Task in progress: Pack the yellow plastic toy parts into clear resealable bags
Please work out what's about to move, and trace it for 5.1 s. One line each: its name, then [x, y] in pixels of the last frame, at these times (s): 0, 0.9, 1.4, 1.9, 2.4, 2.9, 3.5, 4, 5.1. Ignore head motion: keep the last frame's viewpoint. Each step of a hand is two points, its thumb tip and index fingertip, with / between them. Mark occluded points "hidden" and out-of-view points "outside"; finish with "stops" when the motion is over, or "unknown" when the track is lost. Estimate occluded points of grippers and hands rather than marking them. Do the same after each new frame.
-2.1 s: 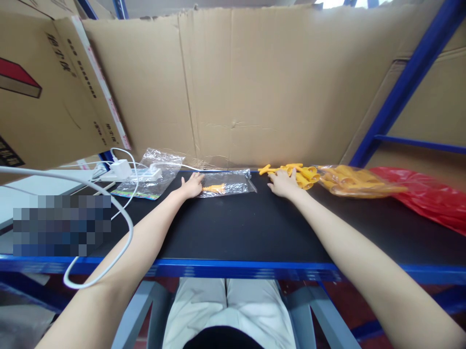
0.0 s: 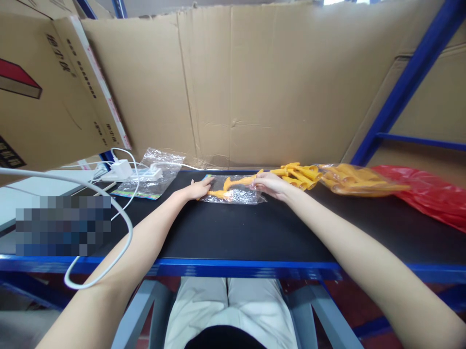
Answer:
clear resealable bag with colorful header: [229, 190] [233, 192] [232, 192] [232, 191] [227, 188] [220, 184] [220, 184] hidden [225, 188]
yellow plastic toy horn: [241, 181] [230, 183] [230, 183] [229, 183] [224, 181] [215, 178] [215, 178] [215, 178] [220, 181]
yellow plastic toy horn: [280, 173] [280, 173] [280, 173] [280, 173] [280, 173] [274, 173] [274, 162] [285, 141] [254, 182]
left hand: [210, 184]/[214, 178] [218, 177]/[225, 180] [217, 178]/[222, 180] [217, 177]/[220, 179] [217, 182]/[219, 178] [208, 180]/[211, 176] [209, 180]/[211, 176] unknown
right hand: [250, 184]/[251, 182] [242, 191]/[242, 183] [250, 206]/[242, 195] [240, 200]/[233, 196] [245, 184]/[242, 186] [279, 177]/[278, 171] [276, 164]/[275, 162] [285, 152]/[279, 138] [260, 182]/[257, 182]

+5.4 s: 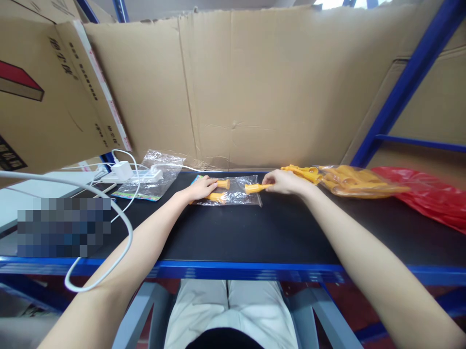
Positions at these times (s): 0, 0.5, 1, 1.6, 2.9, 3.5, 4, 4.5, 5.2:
yellow plastic toy horn: [221, 184] [222, 184] [222, 184] [210, 183] hidden [226, 185] [226, 186] [226, 189] [222, 187]
yellow plastic toy horn: [258, 188] [261, 199] [262, 194] [263, 197] [263, 192] [250, 182] [249, 185] [248, 186] [232, 185]
left hand: [218, 183]/[219, 180] [218, 183]/[218, 180] [218, 184]/[219, 180] [240, 191]/[253, 197] [246, 187]/[255, 193] [219, 181]/[218, 182] [218, 182]/[218, 182] [219, 183]/[219, 184] [213, 172]/[214, 175]
right hand: [267, 190]/[264, 189] [272, 203]/[266, 201] [272, 198]/[266, 197] [267, 202]/[260, 201] [257, 195]/[256, 194] [253, 185]/[253, 186] [253, 186]/[252, 187] [252, 188]/[253, 190] [249, 192]/[248, 187]

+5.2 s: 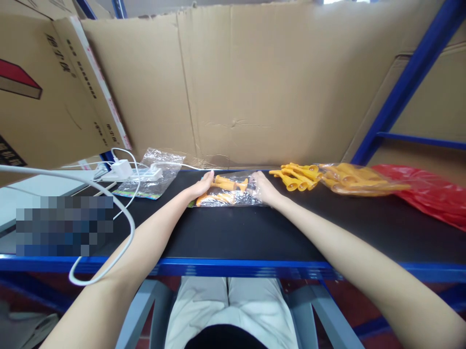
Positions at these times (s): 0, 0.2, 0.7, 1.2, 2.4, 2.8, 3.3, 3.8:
clear resealable bag with colorful header: [229, 190] [229, 190] [228, 190] [229, 189] [220, 183] [216, 182] stops
yellow plastic toy horn: [215, 199] [215, 199] [215, 199] [219, 195] [215, 190] [210, 188] stops
yellow plastic toy horn: [222, 185] [221, 185] [221, 185] [222, 184] [216, 179] [212, 178] stops
yellow plastic toy horn: [232, 183] [231, 183] [229, 181] [230, 181] [222, 177] [217, 176] stops
yellow plastic toy horn: hidden hidden hidden [287, 179] [287, 179] [280, 176] [263, 191] [259, 192]
left hand: [213, 171]/[214, 173] [212, 170]/[213, 172] [211, 177]/[214, 172] [217, 184]/[217, 181] [211, 179]/[211, 177] [206, 179]/[207, 178] stops
right hand: [249, 190]/[248, 186] [251, 191]/[247, 192] [243, 190]/[241, 186] [242, 189]/[242, 187] [255, 179]/[248, 177] [276, 176]/[278, 179] [270, 185]/[257, 180] [263, 186]/[256, 187]

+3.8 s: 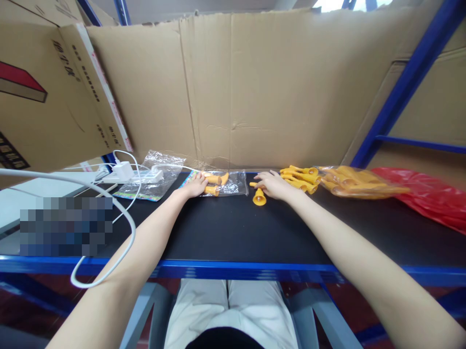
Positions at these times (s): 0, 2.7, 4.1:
clear resealable bag with colorful header: [216, 184] [229, 187] [220, 183]
yellow plastic toy horn: [259, 194] [229, 191] [214, 188]
yellow plastic toy horn: [295, 182] [295, 182] [282, 178]
right hand: [263, 188]/[255, 189] [247, 194]/[242, 195] [283, 186]/[281, 173]

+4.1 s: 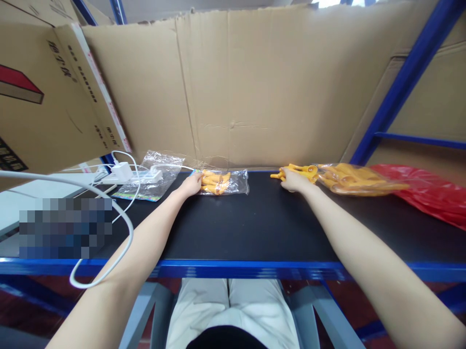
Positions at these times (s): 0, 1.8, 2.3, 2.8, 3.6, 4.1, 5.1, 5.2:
clear resealable bag with colorful header: [220, 182] [229, 186] [232, 187] [232, 186] [233, 187] [226, 191] [232, 206] [233, 206]
yellow plastic toy horn: [282, 176] [250, 182] [247, 182] [234, 184] hidden hidden hidden hidden
left hand: [202, 178]/[204, 175] [211, 180]/[214, 176] unknown
right hand: [283, 184]/[280, 171] [257, 184]/[257, 185] [254, 185]/[253, 186] [251, 186]/[244, 180] [247, 191]/[249, 188] [249, 175]/[248, 185] [251, 183]/[256, 184] [250, 182]/[255, 179]

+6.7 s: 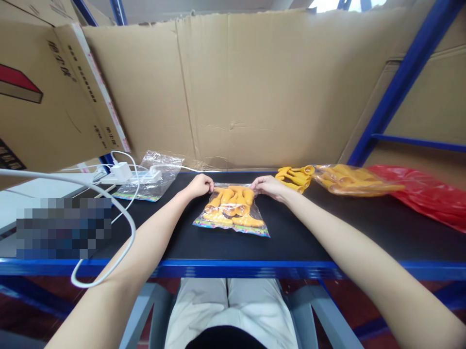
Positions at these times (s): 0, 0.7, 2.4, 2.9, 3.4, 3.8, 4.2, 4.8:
clear resealable bag with colorful header: [232, 208] [228, 208] [249, 181] [304, 173] [355, 166] [361, 168] stops
empty clear resealable bag: [151, 176] [151, 176] [151, 176] [151, 176] [151, 176] [151, 176] [152, 176] [170, 179]
left hand: [208, 188]/[213, 192] [213, 177]/[215, 184] [205, 181]/[212, 183] [210, 182]/[215, 185] [210, 182]/[216, 185] [211, 182]/[217, 185] [190, 180]/[185, 172] [210, 184]/[200, 183]
right hand: [254, 190]/[253, 188] [244, 183]/[258, 191] [262, 163]/[267, 165] unknown

